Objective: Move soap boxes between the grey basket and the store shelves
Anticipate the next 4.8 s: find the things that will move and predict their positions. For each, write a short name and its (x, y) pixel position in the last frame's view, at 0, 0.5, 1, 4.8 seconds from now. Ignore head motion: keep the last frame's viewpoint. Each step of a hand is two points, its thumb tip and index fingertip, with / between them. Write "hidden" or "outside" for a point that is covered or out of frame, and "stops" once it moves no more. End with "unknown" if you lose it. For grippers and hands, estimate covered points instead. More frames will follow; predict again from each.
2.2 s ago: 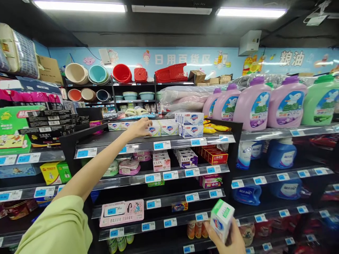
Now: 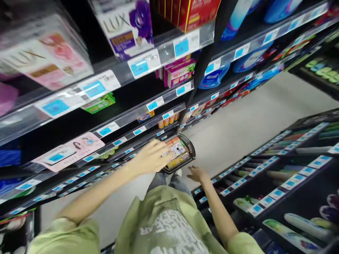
right hand: (188, 173)/(186, 166) (178, 170)/(179, 169) (175, 142)/(182, 139) unknown

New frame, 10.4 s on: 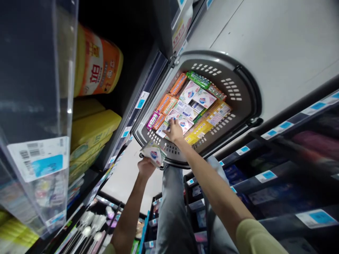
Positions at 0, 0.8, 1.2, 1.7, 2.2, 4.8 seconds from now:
white and yellow Safeguard soap box: (153, 155) (155, 143) (167, 154) (166, 163) (169, 219) hidden
white and green Safeguard soap box: (167, 130) (166, 138) (174, 152) (175, 160) (160, 201) hidden
white and pink Safeguard soap box: (183, 124) (183, 124) (183, 124) (180, 125) (217, 150) hidden
left hand: (152, 156)/(158, 146) (163, 149)/(155, 137) (167, 158)/(167, 144) (177, 172)/(168, 157) (168, 222)/(163, 190) unknown
right hand: (166, 130)/(168, 123) (166, 140)/(167, 135) (178, 150)/(173, 142) (178, 124)/(183, 115) (237, 146)/(210, 141) unknown

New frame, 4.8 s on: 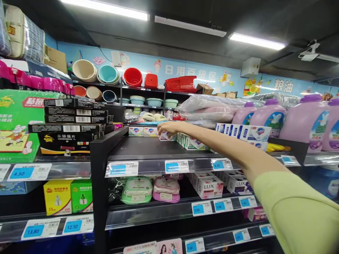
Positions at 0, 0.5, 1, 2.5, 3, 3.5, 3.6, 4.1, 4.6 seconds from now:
white and yellow Safeguard soap box: hidden hidden outside hidden hidden outside outside outside (208, 141)
white and green Safeguard soap box: hidden hidden outside (230, 142) (233, 146) stops
right hand: (168, 139)/(159, 136) (171, 136)/(162, 133) (187, 247)/(185, 245) (235, 146)/(224, 135) (235, 150)/(226, 143) (242, 162)/(223, 149) (252, 195)/(225, 173) outside/(222, 242) (285, 138)/(274, 131)

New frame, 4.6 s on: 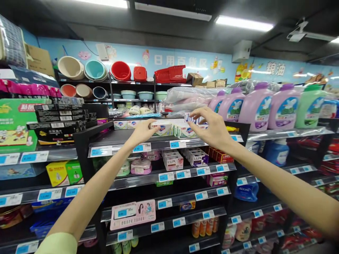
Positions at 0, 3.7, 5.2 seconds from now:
left hand: (160, 127)/(159, 123) outside outside
right hand: (189, 123)/(188, 119) outside outside

